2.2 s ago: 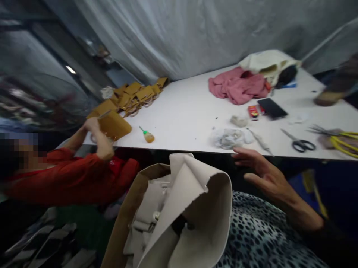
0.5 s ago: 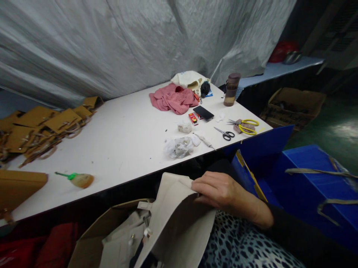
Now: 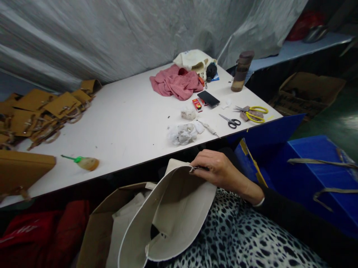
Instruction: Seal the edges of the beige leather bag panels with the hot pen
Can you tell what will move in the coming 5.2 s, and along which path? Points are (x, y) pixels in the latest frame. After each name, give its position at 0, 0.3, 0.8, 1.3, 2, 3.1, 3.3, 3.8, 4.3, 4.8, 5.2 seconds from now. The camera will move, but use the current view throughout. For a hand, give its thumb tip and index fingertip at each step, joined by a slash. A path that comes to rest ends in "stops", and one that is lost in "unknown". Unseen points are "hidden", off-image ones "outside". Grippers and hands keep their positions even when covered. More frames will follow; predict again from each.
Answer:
beige leather bag: (169, 214) (174, 214) (168, 214) (184, 175) (185, 168) (186, 165) (186, 165) (185, 167) (183, 169) stops
white wrapped pen tool with metal tips: (209, 129) (209, 129) (209, 129) (209, 129) (210, 123) (218, 111) (207, 120) (201, 124) (198, 124) (198, 129) (196, 131)
right hand: (192, 170)/(190, 170) (189, 167)/(185, 167) (179, 170)/(177, 172) (187, 153)/(187, 157) (210, 127)/(215, 128) (207, 112)/(205, 116) (203, 123)/(202, 123) (197, 128)/(200, 128) (192, 129)/(193, 129) (193, 133)/(192, 133) (193, 134)/(191, 133)

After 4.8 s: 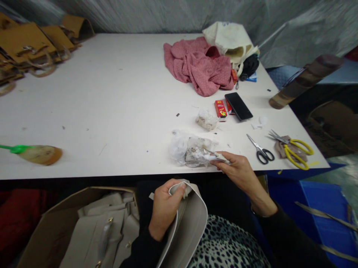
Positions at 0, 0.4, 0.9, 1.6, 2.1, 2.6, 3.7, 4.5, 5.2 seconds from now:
beige leather bag: (185, 223) (184, 225) (184, 226) (185, 222) (185, 224) (185, 231) (185, 247) (187, 236) (190, 233)
white wrapped pen tool with metal tips: (220, 157) (218, 159) (218, 159) (230, 143) (224, 148) (288, 148) (235, 159) (235, 154) (246, 155)
left hand: (185, 185)/(186, 189) (184, 185)/(185, 188) (183, 185)/(184, 189) (182, 185)/(183, 190) (183, 187)/(183, 191) (185, 187)/(185, 189) (185, 195)/(185, 195) (186, 194)/(185, 194) (188, 194)/(186, 193)
right hand: (213, 162)/(210, 158) (213, 163)/(209, 158) (212, 162)/(208, 158) (221, 147)/(219, 148) (218, 149)/(214, 148) (275, 137)/(248, 136) (215, 157)/(213, 156) (214, 154)/(212, 155) (235, 150)/(227, 150)

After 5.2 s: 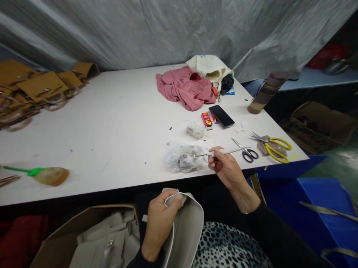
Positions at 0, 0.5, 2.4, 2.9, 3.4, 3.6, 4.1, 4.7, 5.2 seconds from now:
beige leather bag: (185, 231) (183, 232) hidden hidden (191, 208) (189, 229) (183, 229) (182, 225) (183, 232)
white wrapped pen tool with metal tips: (221, 153) (228, 169) (269, 157) (316, 161) (308, 157) (319, 152) (221, 154) (212, 159) (216, 160)
right hand: (214, 150)/(210, 152) (212, 159)/(208, 151) (265, 161)/(262, 160) (312, 162)/(306, 158) (304, 158)/(302, 152) (293, 146)/(300, 142) (207, 152)/(207, 156) (196, 158)/(198, 160) (198, 159)/(199, 160)

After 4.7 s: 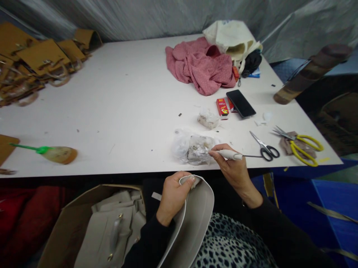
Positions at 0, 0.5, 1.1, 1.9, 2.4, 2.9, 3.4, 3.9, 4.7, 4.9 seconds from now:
beige leather bag: (190, 220) (190, 226) (193, 235) (191, 229) (185, 226) (182, 229) (184, 234) (185, 237) (186, 243) (185, 244)
white wrapped pen tool with metal tips: (229, 155) (234, 158) (222, 160) (223, 167) (232, 150) (217, 157) (224, 160) (220, 165) (226, 203) (232, 186)
left hand: (194, 178)/(195, 180) (195, 180)/(195, 181) (201, 186)/(202, 189) (199, 189)/(201, 191) (187, 179)/(188, 183) (188, 180)/(187, 183) (191, 184)/(192, 186) (194, 186)/(196, 185) (196, 189)/(199, 190) (197, 189)/(198, 189)
right hand: (210, 153)/(211, 154) (212, 154)/(212, 155) (206, 166)/(206, 172) (206, 170)/(207, 177) (215, 147)/(213, 151) (201, 155)/(204, 157) (205, 165)/(205, 171) (201, 169)/(202, 176) (203, 196)/(206, 197) (210, 187)/(210, 190)

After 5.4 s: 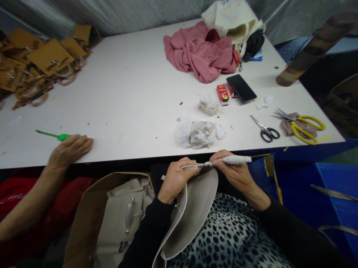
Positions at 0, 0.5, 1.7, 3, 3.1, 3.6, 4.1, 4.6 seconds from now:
beige leather bag: (190, 212) (190, 215) (184, 233) (151, 211) (151, 209) (148, 207) (150, 207) outside
white wrapped pen tool with metal tips: (234, 160) (234, 167) (259, 178) (180, 202) (178, 199) (182, 188) (185, 189) (224, 183)
left hand: (199, 168)/(201, 168) (196, 172)/(196, 172) (190, 184)/(191, 183) (113, 202)/(112, 201) (117, 202)/(113, 198) (116, 201)/(112, 196) (110, 207)/(109, 202) outside
right hand: (212, 161)/(211, 163) (212, 165)/(211, 168) (239, 169)/(226, 165) (172, 215)/(175, 202) (172, 211)/(174, 200) (174, 203)/(178, 191) (173, 204)/(180, 191) (201, 183)/(208, 175)

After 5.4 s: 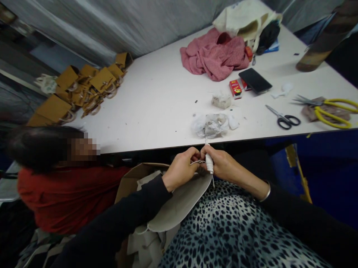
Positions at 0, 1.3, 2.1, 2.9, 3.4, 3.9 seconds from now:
beige leather bag: (182, 199) (198, 180) (202, 176) (202, 177) stops
white wrapped pen tool with metal tips: (209, 162) (234, 146) (236, 120) (235, 127) (230, 127) (222, 126)
left hand: (200, 164)/(202, 160) (208, 151)/(207, 152) (210, 147)/(209, 148) (212, 148)/(210, 149) (213, 149)/(213, 150) (215, 152)/(213, 153)
right hand: (201, 165)/(204, 160) (219, 138)/(215, 133) (220, 121)/(219, 122) (219, 131)/(216, 137) (217, 131)/(216, 141) (212, 133)/(213, 143)

